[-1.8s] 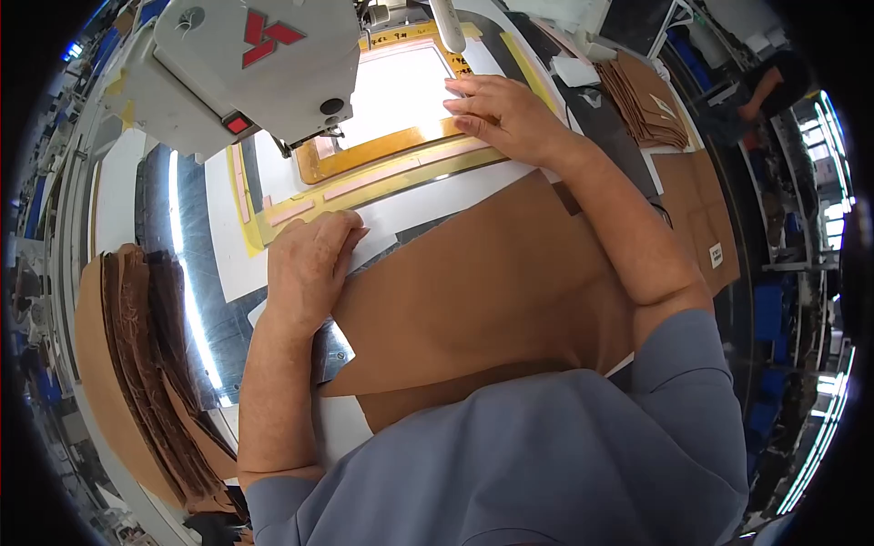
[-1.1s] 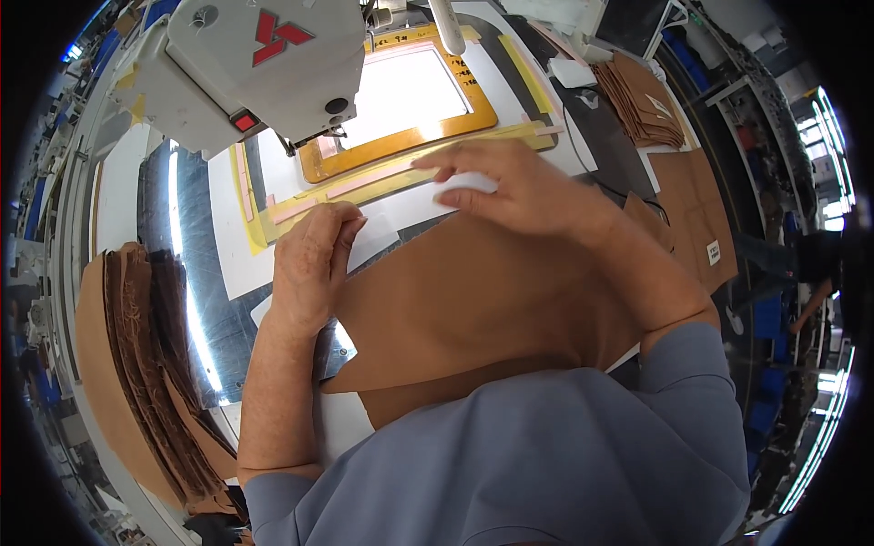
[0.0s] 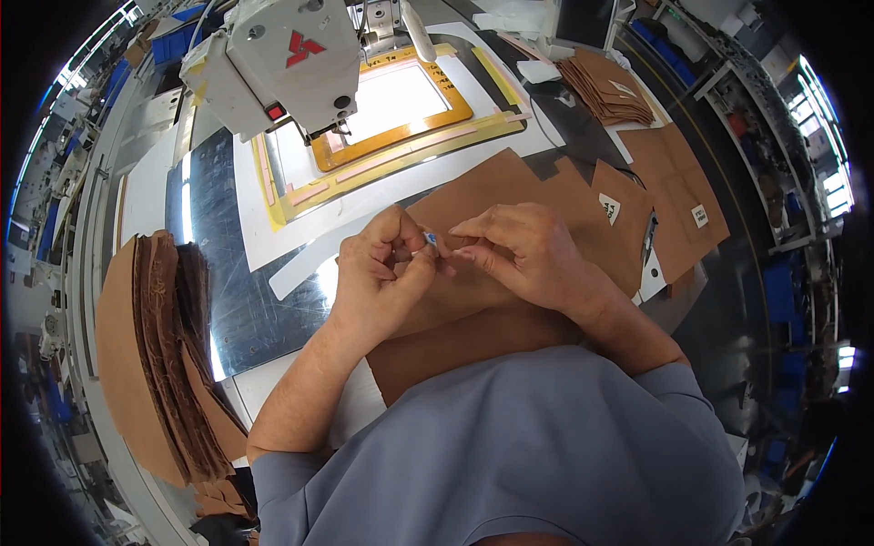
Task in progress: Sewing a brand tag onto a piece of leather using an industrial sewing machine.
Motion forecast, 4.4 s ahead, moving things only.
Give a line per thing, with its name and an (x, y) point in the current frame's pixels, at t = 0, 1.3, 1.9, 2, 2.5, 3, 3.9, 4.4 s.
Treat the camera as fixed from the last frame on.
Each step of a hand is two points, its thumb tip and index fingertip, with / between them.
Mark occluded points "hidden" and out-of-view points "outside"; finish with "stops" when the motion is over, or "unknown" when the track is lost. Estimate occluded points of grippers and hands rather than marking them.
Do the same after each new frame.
white translucent strip: (341, 239) (341, 239) (341, 239) (341, 239) (341, 239) (341, 239) (375, 227) (414, 179)
small crumpled paper scrap: (433, 244) hidden (386, 526) (392, 540) hidden hidden hidden hidden
left hand: (429, 245)/(422, 251) (324, 466)/(320, 459) (385, 525)/(379, 524) (390, 536)/(388, 539) outside (335, 490)/(344, 483) (349, 256)/(335, 251) (371, 201)/(362, 196)
right hand: (464, 259)/(459, 238) (477, 304)/(469, 290) (471, 224)/(462, 220) (450, 247)/(442, 239) (436, 269)/(428, 260) (463, 240)/(454, 230) (393, 225)/(375, 185) (458, 164)/(463, 164)

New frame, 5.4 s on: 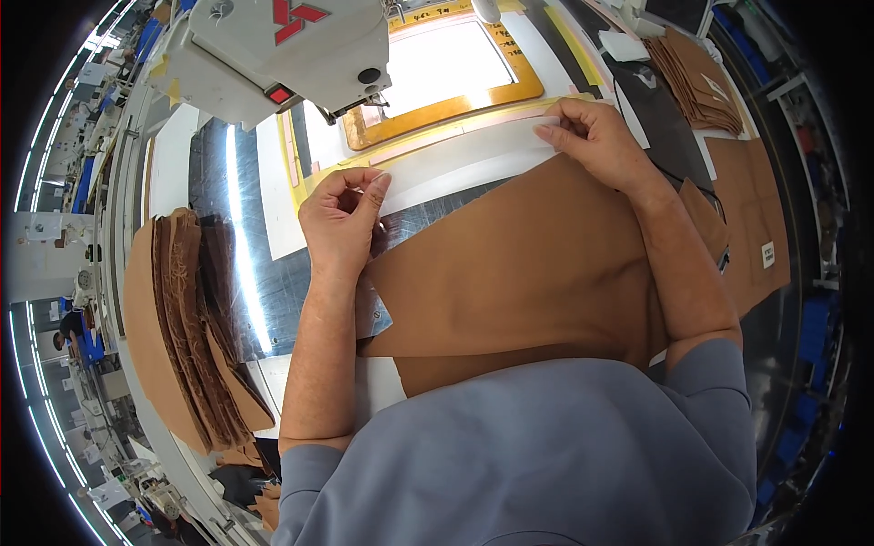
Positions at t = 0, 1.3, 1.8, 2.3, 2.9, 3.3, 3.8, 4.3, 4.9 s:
white translucent strip: (464, 157) (459, 154) (447, 139) (456, 122) (458, 114) (438, 117) (439, 116) (441, 114) (444, 94)
left hand: (383, 178)/(375, 179) (382, 178)/(375, 181) (369, 169)/(358, 156) (448, 219)/(399, 138) (448, 204)/(396, 132) (443, 220)/(392, 146) (436, 221)/(385, 150) (451, 205)/(388, 135) (449, 203)/(387, 136)
right hand: (538, 130)/(552, 139) (540, 128)/(548, 128) (529, 118)/(543, 100) (522, 177)/(520, 111) (511, 164)/(515, 101) (515, 167)/(509, 107) (503, 169)/(501, 109) (504, 164)/(515, 103) (501, 156)/(528, 101)

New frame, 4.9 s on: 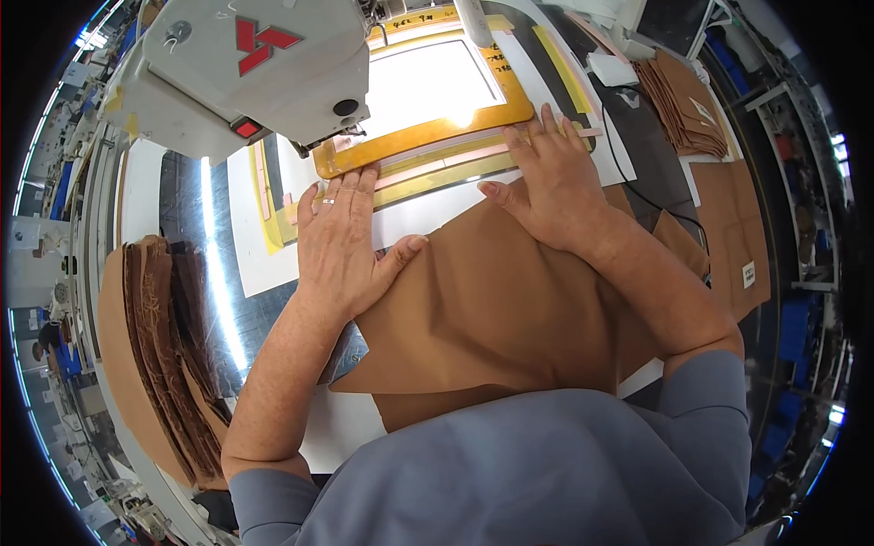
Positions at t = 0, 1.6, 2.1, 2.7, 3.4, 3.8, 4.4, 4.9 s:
large brown fabric panel: (481, 311) (481, 311) (481, 311) (481, 311) (481, 311) (481, 311) (517, 310) (468, 292)
white translucent strip: (426, 123) (427, 111) (424, 76) (418, 56) stops
left hand: (429, 241)/(364, 166) (415, 224)/(367, 162) unknown
right hand: (484, 190)/(513, 129) (477, 111)/(498, 88) (495, 85)/(489, 82) (522, 165)/(525, 133) (450, 212)/(466, 135) (479, 185)/(521, 123) (559, 200)/(583, 185) (537, 133)/(556, 131)

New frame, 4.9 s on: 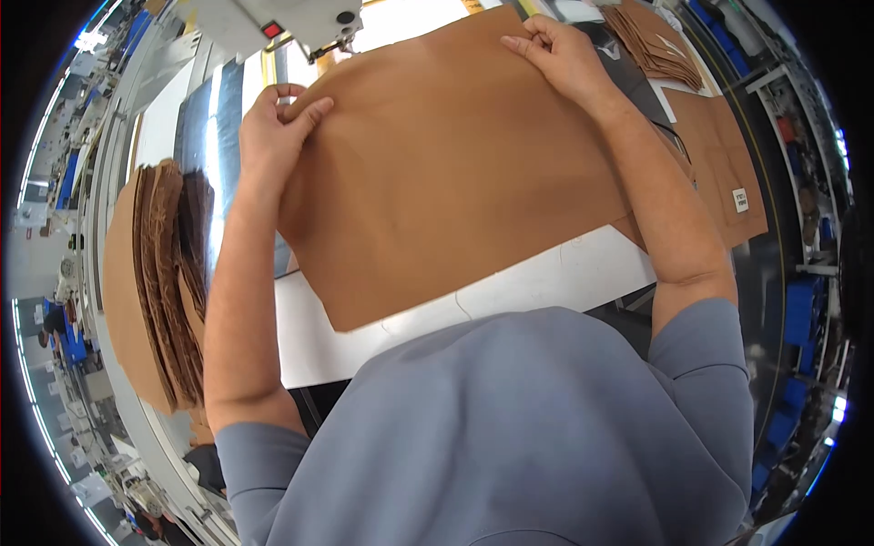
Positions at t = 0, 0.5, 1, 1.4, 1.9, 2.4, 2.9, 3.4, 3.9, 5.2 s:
large brown fabric panel: (448, 167) (451, 181) (449, 151) (444, 148) (444, 158) (440, 162) (438, 168) (452, 149) (427, 117) (394, 52)
left hand: (331, 108)/(308, 104) (324, 131)/(304, 122) (316, 95)/(300, 82) (312, 122)/(308, 107) (320, 130)/(318, 120) (293, 153)/(287, 151) (283, 182)/(278, 184) (316, 120)/(313, 120) (297, 82)/(289, 80) (328, 118)/(293, 85)
right hand: (506, 48)/(526, 50) (516, 64)/(532, 73) (514, 38)/(528, 48) (517, 49)/(539, 56) (533, 61)/(549, 66) (499, 65)/(507, 63) (476, 65)/(481, 61) (522, 54)/(529, 50) (510, 21)/(517, 19) (517, 52)/(523, 17)

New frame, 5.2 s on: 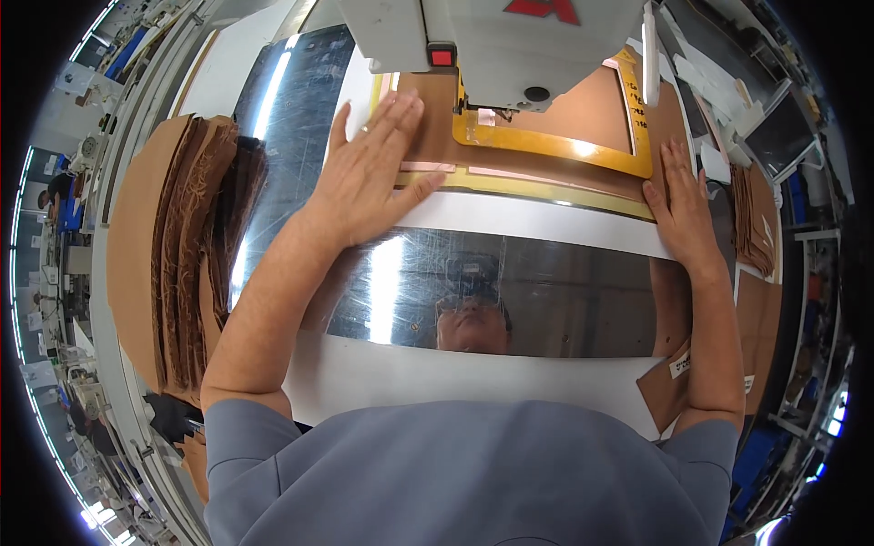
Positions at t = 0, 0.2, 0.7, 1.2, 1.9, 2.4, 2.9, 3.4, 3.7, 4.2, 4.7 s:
large brown fabric panel: (539, 130) (535, 125) (535, 129) (531, 134) (538, 139) (562, 135) (569, 130) (571, 130) (570, 128) (561, 119) (561, 119)
left hand: (438, 172)/(409, 103) (443, 206)/(419, 127) (432, 216)/(394, 133) (427, 220)/(392, 142) (430, 226)/(393, 139) (415, 219)/(387, 138) (414, 214)/(388, 136) (411, 218)/(391, 144) (409, 211)/(389, 143) (411, 210)/(393, 145) (415, 201)/(397, 147)
right hand: (646, 185)/(666, 146) (653, 207)/(669, 162) (641, 217)/(658, 165) unknown

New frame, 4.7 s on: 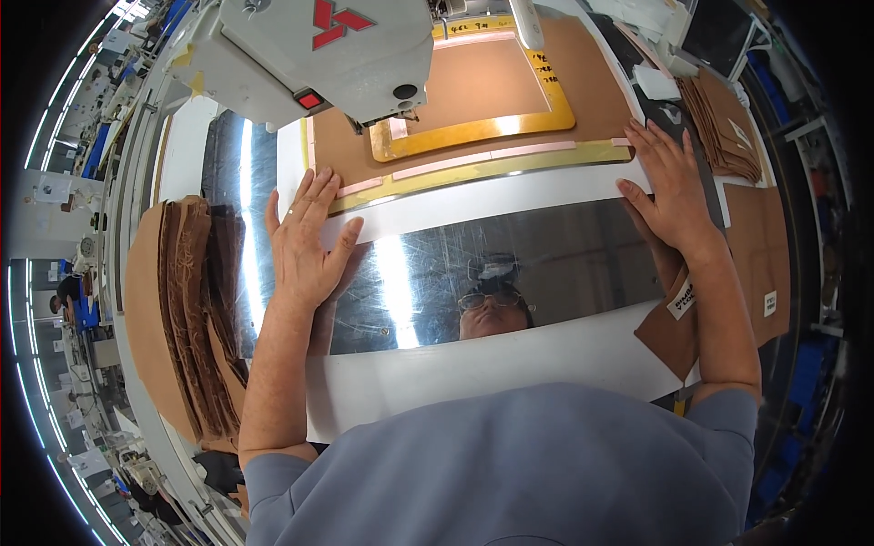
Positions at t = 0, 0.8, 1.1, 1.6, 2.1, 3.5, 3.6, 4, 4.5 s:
small brown pocket piece with brand tag: (671, 330) (671, 330) (671, 330) (679, 311) (679, 313) (563, 288) (563, 290) stops
left hand: (360, 219)/(335, 178) (410, 125)/(399, 128) (400, 128)/(396, 131) (382, 132)/(376, 131) (400, 170)/(386, 156) (499, 202)/(503, 194) (501, 208)/(503, 193) (499, 230)/(508, 212) (498, 226)/(515, 214)
right hand: (620, 182)/(631, 131) (651, 224)/(656, 179) (663, 231)/(668, 193) (701, 269)/(712, 237) (699, 289)/(719, 256) (542, 215)/(537, 212) (538, 215)/(535, 213) (533, 212)/(528, 211) (531, 220)/(523, 219)

